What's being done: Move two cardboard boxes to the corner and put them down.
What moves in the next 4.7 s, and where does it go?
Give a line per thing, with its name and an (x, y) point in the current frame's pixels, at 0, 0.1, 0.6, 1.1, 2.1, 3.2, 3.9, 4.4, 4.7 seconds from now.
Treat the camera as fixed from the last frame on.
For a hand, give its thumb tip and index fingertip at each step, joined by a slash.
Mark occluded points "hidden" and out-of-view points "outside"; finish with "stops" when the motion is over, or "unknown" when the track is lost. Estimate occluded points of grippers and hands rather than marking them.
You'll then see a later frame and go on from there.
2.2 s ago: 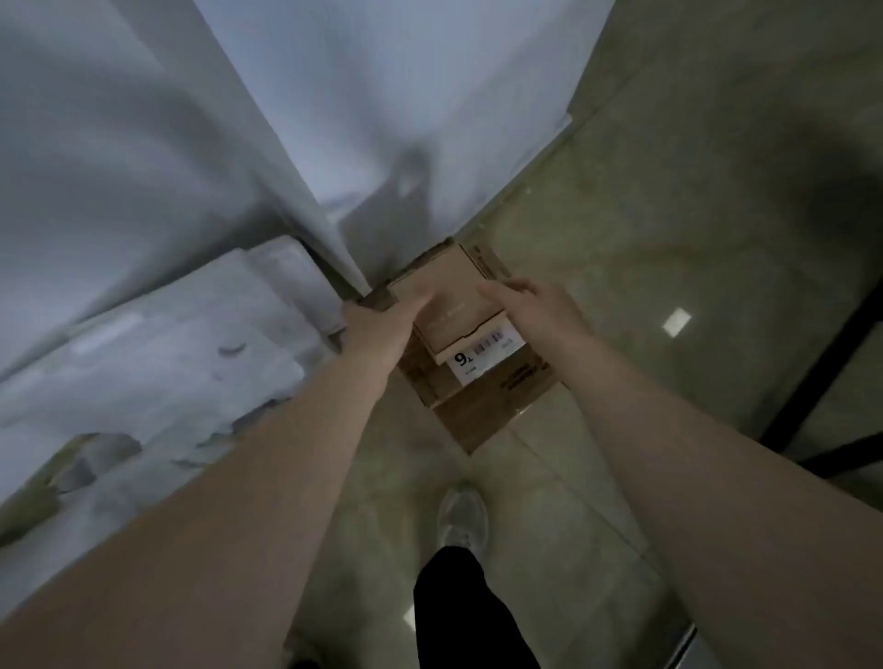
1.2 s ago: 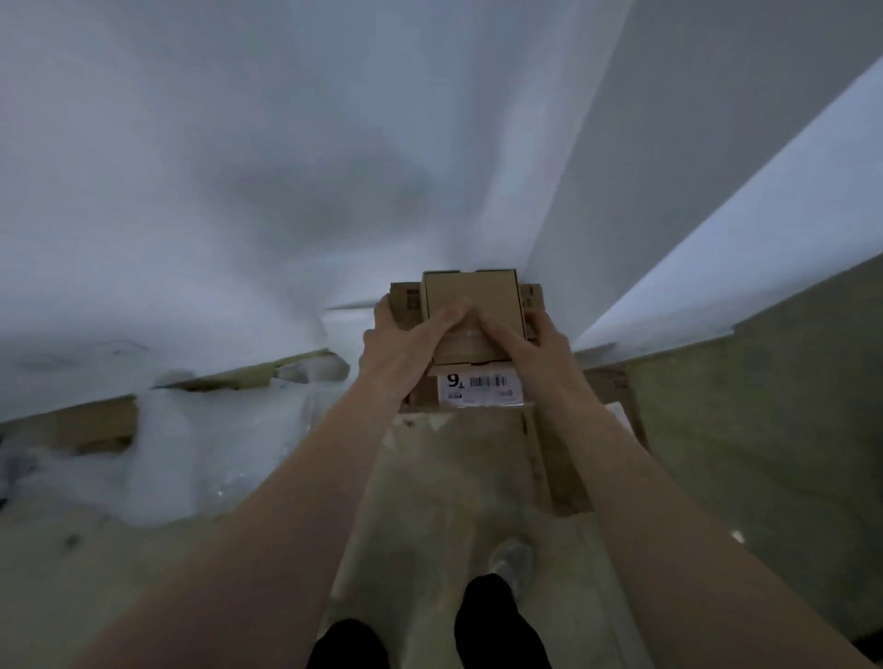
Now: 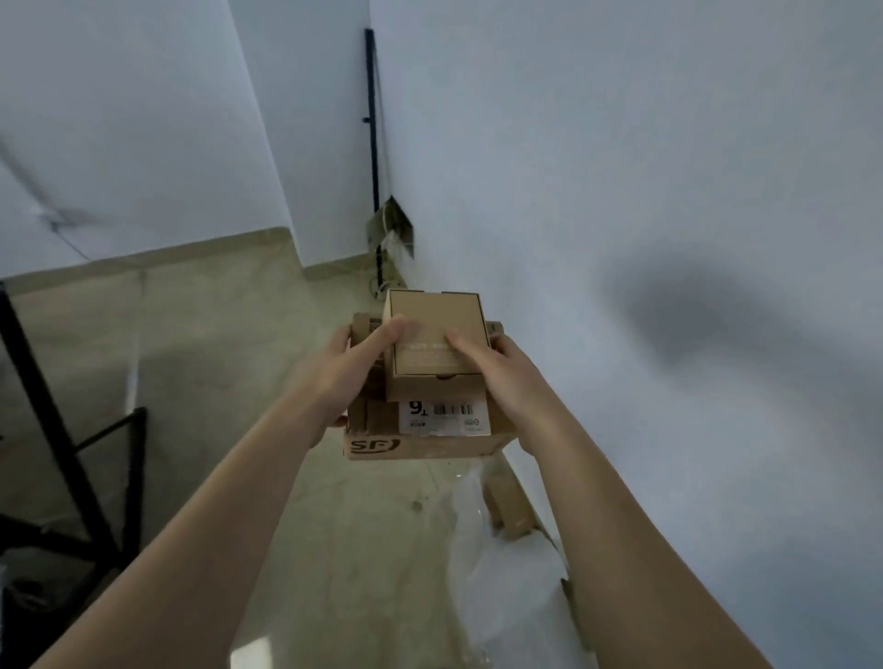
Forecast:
stack of two small cardboard boxes: (432, 372) (393, 344) (256, 237) (204, 184) (175, 87) (172, 142) (217, 263) (217, 282) (217, 284)
left hand: (401, 308)/(378, 326) (355, 282)/(335, 305) (234, 219)/(217, 198) (175, 173)/(162, 153) (127, 63)/(120, 53) (157, 109)/(145, 123) (209, 243)/(203, 252) (212, 269)/(204, 274) (212, 273)/(203, 276)
right hand: (446, 324)/(457, 335) (398, 294)/(416, 309) (221, 174)/(277, 202) (232, 140)/(247, 172) (202, 75)/(226, 87) (188, 134)/(182, 136) (215, 243)/(225, 259) (210, 263)/(226, 274) (210, 263)/(227, 275)

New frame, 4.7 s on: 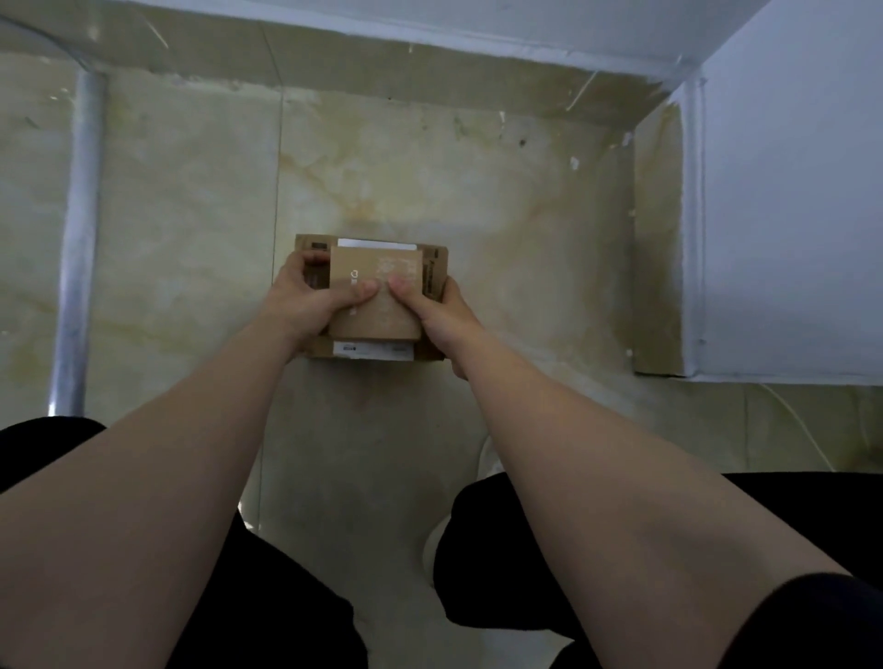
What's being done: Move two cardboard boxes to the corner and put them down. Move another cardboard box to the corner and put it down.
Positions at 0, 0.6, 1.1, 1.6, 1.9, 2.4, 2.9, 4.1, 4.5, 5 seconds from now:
left hand: (373, 292)/(332, 263) (417, 90)/(297, 84) unknown
right hand: (382, 273)/(418, 279) (481, 146)/(537, 174) unknown

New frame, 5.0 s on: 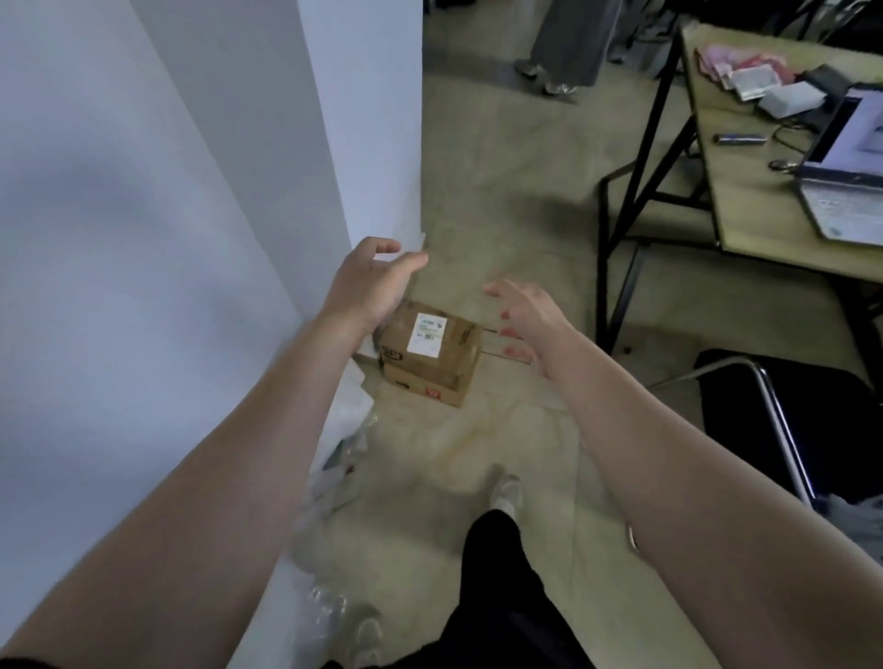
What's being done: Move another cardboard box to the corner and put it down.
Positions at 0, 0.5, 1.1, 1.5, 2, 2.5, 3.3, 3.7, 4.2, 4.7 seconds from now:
brown cardboard box with white shipping label: (430, 342) (430, 342) (431, 339) (429, 356) (437, 321) (400, 295) outside hidden hidden hidden
left hand: (424, 248)/(406, 246) (461, 221)/(437, 225) (435, 286)/(402, 287) (422, 322)/(395, 317) (428, 287)/(385, 285) (382, 274)/(320, 298) unknown
right hand: (484, 285)/(494, 297) (509, 248)/(512, 264) (470, 303)/(477, 320) (455, 334)/(471, 351) (462, 290)/(486, 303) (437, 236)/(457, 246) unknown

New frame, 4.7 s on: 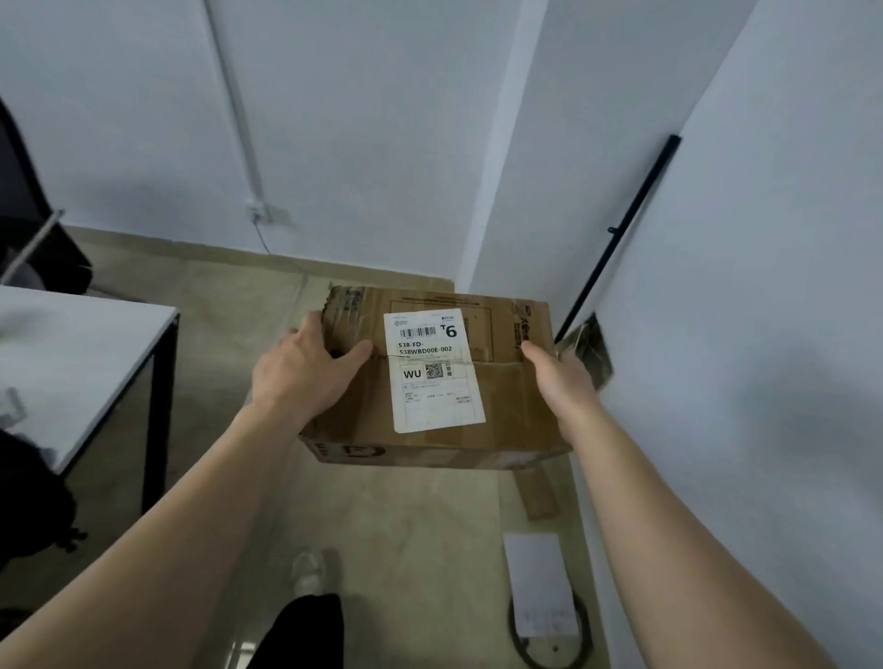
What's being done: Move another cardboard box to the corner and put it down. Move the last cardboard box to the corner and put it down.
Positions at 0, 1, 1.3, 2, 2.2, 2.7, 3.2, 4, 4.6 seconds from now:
brown cardboard box with white shipping label: (435, 375) (418, 242) (427, 243) (412, 329) (408, 350) (409, 369) (411, 375) (411, 375) hidden
left hand: (369, 337)/(322, 325) (386, 191)/(361, 191) (401, 196)/(379, 195) (396, 299)/(378, 295) (394, 324)/(376, 322) (395, 347)/(386, 344) (416, 290)/(412, 289) (580, 158)/(578, 166) (731, 225)/(740, 239)
right hand: (525, 328)/(535, 349) (466, 205)/(470, 220) (469, 208)/(472, 225) (438, 308)/(446, 318) (431, 330)/(437, 335) (430, 349)/(433, 359) (440, 307)/(454, 315) (581, 180)/(594, 194) (718, 270)/(731, 299)

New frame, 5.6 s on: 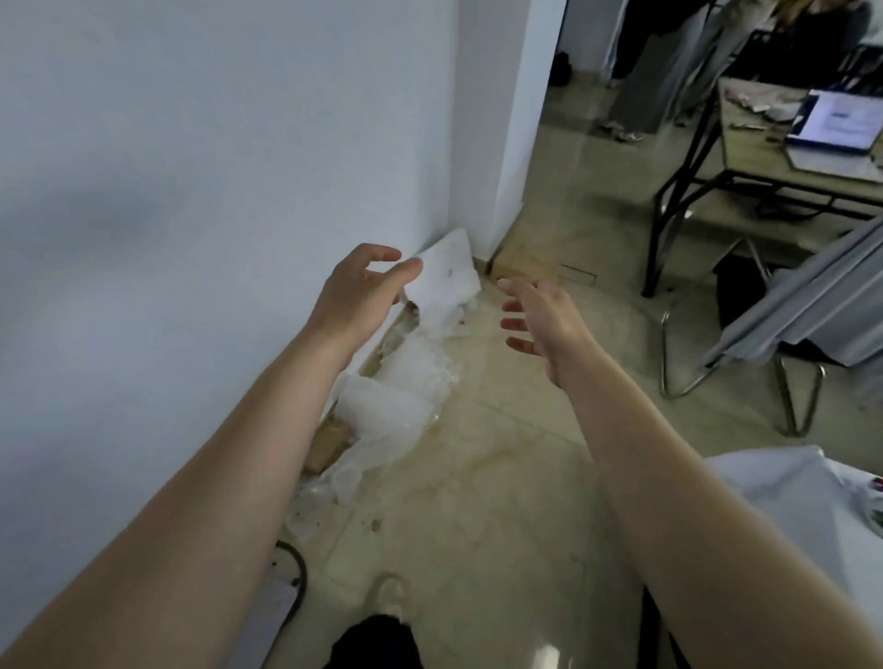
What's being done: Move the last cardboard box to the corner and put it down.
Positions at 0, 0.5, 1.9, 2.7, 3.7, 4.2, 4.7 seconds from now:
plain taped cardboard box with red logo: (524, 270) (524, 270) (524, 270) (533, 271) (532, 283) (517, 242) (462, 204)
left hand: (417, 258)/(406, 256) (536, 164)/(525, 171) (575, 118)/(560, 126) (542, 219)/(523, 226) (535, 233)/(513, 240) (523, 181)/(493, 197) (477, 137)/(451, 165)
right hand: (502, 281)/(505, 290) (585, 201)/(587, 212) (606, 143)/(605, 153) (570, 230)/(571, 239) (556, 243)/(557, 261) (550, 182)/(554, 196) (499, 123)/(499, 140)

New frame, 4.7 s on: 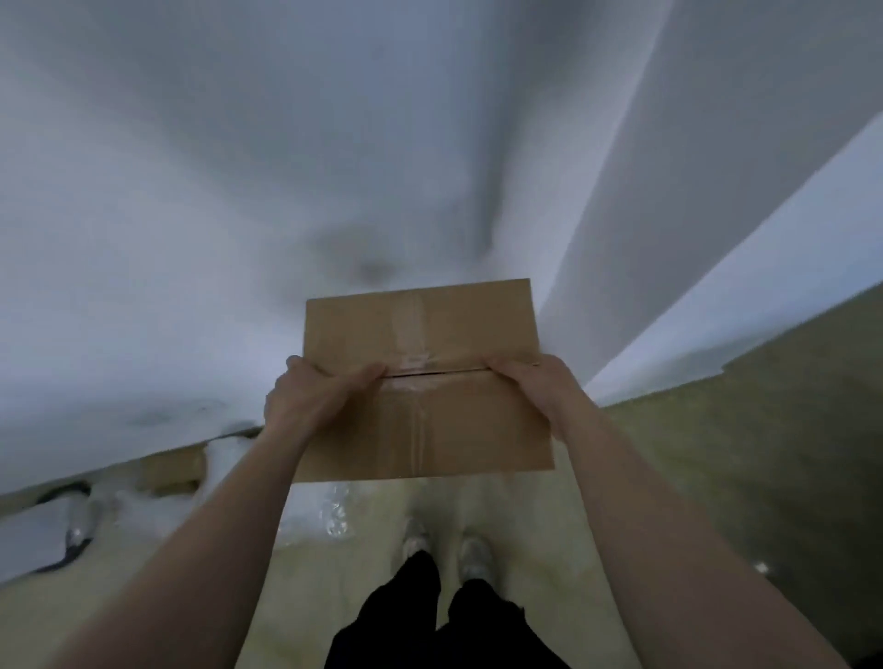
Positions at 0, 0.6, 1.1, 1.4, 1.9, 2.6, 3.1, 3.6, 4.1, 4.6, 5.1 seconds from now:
plain taped cardboard box with red logo: (422, 378) outside outside outside outside hidden hidden outside outside outside outside
left hand: (382, 357)/(313, 367) outside outside outside unknown
right hand: (478, 351)/(494, 362) outside outside outside unknown

